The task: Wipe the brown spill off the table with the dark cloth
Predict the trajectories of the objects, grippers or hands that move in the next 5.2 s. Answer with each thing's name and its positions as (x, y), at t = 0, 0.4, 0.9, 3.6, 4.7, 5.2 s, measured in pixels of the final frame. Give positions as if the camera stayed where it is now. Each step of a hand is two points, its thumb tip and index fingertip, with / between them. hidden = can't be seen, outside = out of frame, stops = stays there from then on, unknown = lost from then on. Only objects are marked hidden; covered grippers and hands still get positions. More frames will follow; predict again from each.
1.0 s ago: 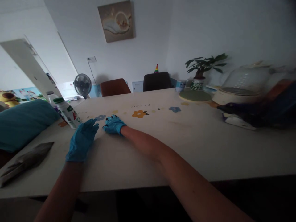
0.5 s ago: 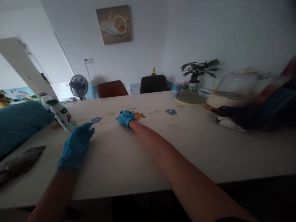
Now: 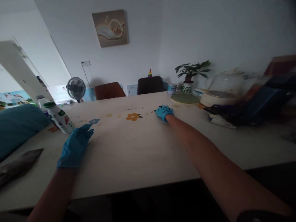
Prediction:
dark cloth: (141, 113) (157, 110) (111, 118) (132, 130) (127, 138) (92, 137)
left hand: (78, 129)/(82, 127) (80, 127)/(82, 121) (82, 126)/(82, 121) (83, 128)/(85, 124) unknown

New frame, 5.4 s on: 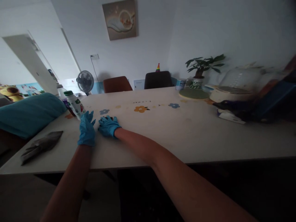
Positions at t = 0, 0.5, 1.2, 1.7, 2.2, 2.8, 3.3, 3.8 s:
dark cloth: (106, 122) (149, 111) (155, 118) (109, 127) (117, 132) (168, 123) (155, 115) (124, 122)
left hand: (84, 115)/(88, 111) (87, 113)/(91, 112) (87, 112)/(93, 111) (86, 113)/(92, 111) (86, 115)/(92, 112) (87, 114)/(93, 111) (89, 113)/(95, 111) (91, 113)/(95, 111)
right hand: (99, 128)/(97, 123) (146, 113)/(146, 109) (149, 122)/(147, 117) (102, 138)/(102, 132) (117, 144)/(110, 135) (170, 130)/(164, 121) (152, 120)/(148, 115) (120, 127)/(118, 124)

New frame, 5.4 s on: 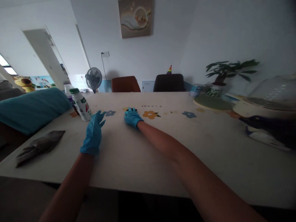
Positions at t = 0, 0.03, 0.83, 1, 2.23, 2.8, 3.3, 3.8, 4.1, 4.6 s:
dark cloth: (127, 114) (127, 114) (160, 111) (155, 113) (107, 130) (167, 132) (177, 136) (109, 137) (112, 141) (175, 139)
left hand: (97, 114)/(100, 112) (97, 114)/(100, 112) (96, 115)/(99, 113) (95, 115)/(99, 113) (96, 116)/(98, 113) (91, 116)/(97, 114) stops

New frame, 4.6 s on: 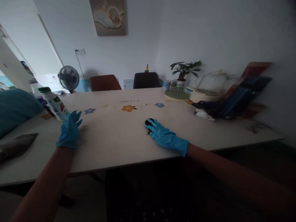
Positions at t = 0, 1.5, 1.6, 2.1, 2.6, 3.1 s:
dark cloth: (150, 125) (164, 109) (162, 112) (151, 130) (125, 132) (146, 129)
left hand: (70, 114)/(76, 112) (80, 113)/(82, 112) (80, 113)/(82, 112) (81, 113)/(83, 112) (79, 114)/(82, 113) (77, 116)/(81, 114)
right hand: (147, 133)/(141, 126) (165, 111)/(160, 109) unknown

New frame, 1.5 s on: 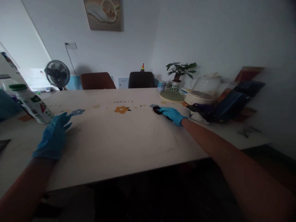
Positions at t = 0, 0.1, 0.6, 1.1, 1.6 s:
dark cloth: (159, 110) (157, 114) (145, 133) (117, 135) (139, 132)

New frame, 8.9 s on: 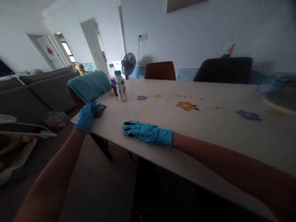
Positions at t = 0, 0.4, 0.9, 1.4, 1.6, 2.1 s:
dark cloth: (129, 128) (101, 123) (115, 107) (97, 124) (101, 129) (134, 137)
right hand: (133, 135)/(123, 137) (102, 128)/(92, 130) (112, 110)/(109, 105) (103, 130)/(91, 131) (107, 133)/(95, 134) (142, 147)/(125, 143)

